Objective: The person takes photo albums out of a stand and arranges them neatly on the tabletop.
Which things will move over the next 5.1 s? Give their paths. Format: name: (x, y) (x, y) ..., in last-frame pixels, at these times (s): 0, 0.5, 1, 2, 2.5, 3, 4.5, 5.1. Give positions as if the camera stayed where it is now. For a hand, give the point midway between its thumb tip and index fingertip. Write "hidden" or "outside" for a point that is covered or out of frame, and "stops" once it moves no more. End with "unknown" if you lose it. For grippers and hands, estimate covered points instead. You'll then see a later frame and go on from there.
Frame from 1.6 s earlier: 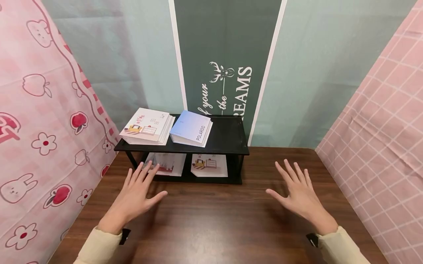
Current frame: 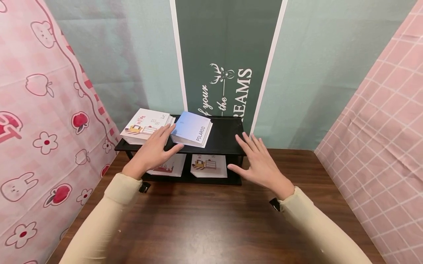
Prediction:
blue Polaroid photo album: (192, 129) (192, 129) (192, 129) (193, 129) (195, 128) (197, 127) (199, 122) (205, 122)
left hand: (181, 135) (183, 127) (180, 127) (181, 129) (183, 129) (185, 126) (186, 124) (193, 127)
right hand: (237, 152) (220, 146) (211, 142) (209, 141) (211, 140) (211, 139) (218, 132) (226, 134)

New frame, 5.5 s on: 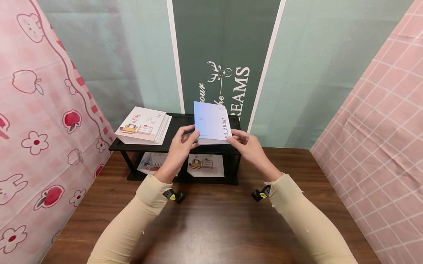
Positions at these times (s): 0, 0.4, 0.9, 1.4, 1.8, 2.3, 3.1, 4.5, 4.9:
blue Polaroid photo album: (212, 122) (222, 123) (233, 126) (244, 129) (252, 130) (262, 133) (271, 142) (268, 158) (268, 161)
left hand: (199, 129) (210, 131) (223, 135) (234, 138) (242, 141) (255, 144) (267, 153) (264, 167) (263, 170)
right hand: (233, 135) (243, 136) (256, 139) (266, 143) (275, 145) (287, 148) (296, 158) (292, 171) (289, 172)

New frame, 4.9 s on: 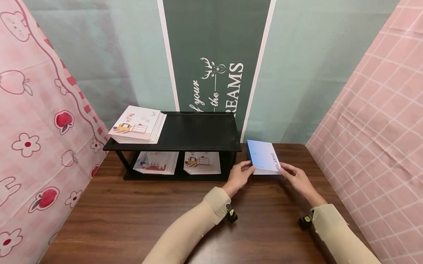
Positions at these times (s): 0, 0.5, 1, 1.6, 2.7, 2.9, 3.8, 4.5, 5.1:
left hand: (259, 166) (259, 167) (259, 168) (259, 169) (261, 172) (260, 173) (243, 163) (208, 146) (177, 140)
right hand: (285, 167) (284, 169) (283, 170) (283, 172) (283, 168) (279, 164) (268, 152) (253, 143) (231, 141)

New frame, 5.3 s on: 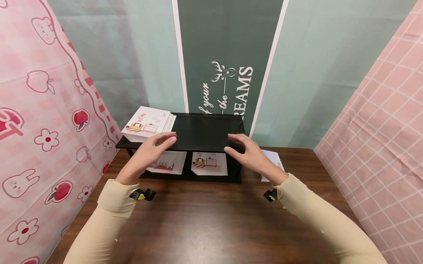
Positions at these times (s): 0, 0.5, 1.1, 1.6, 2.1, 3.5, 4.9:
left hand: (179, 137) (153, 137) (130, 131) (124, 127) (131, 129) (135, 125) (140, 124)
right hand: (232, 142) (214, 145) (200, 143) (186, 139) (178, 138) (174, 141) (177, 135)

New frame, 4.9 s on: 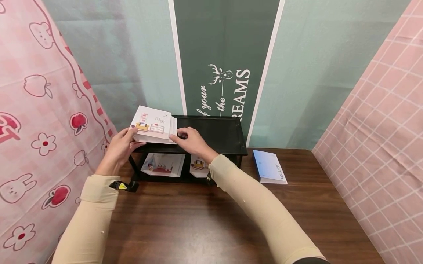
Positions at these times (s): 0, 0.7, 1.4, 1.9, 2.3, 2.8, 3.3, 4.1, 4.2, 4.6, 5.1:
white illustrated photo album: (153, 125) (157, 121) (161, 120) (165, 119) (173, 120) (188, 122) (199, 126) (218, 131) (221, 132) (230, 134) (244, 141)
left hand: (138, 126) (140, 125) (146, 126) (146, 125) (155, 126) (172, 129) (185, 134) (204, 140) (207, 140) (216, 143) (231, 150)
right hand: (175, 137) (177, 133) (180, 132) (185, 131) (193, 131) (210, 135) (222, 139) (242, 145) (245, 146) (255, 150) (269, 159)

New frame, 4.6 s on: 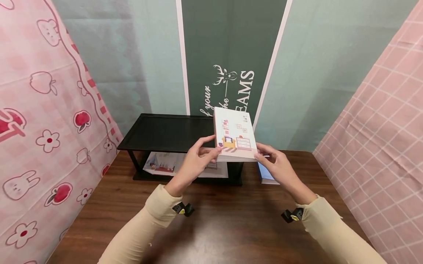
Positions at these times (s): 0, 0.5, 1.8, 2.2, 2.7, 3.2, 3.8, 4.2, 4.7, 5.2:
white illustrated photo album: (235, 134) (249, 141) (273, 155) (278, 164) (278, 173) (279, 184) (277, 197) (277, 201) (277, 206) (277, 207)
left hand: (222, 143) (236, 150) (264, 165) (270, 174) (271, 182) (272, 194) (271, 207) (270, 212) (271, 217) (271, 218)
right hand: (259, 150) (274, 159) (298, 176) (305, 184) (307, 191) (308, 202) (306, 215) (306, 218) (305, 222) (304, 225)

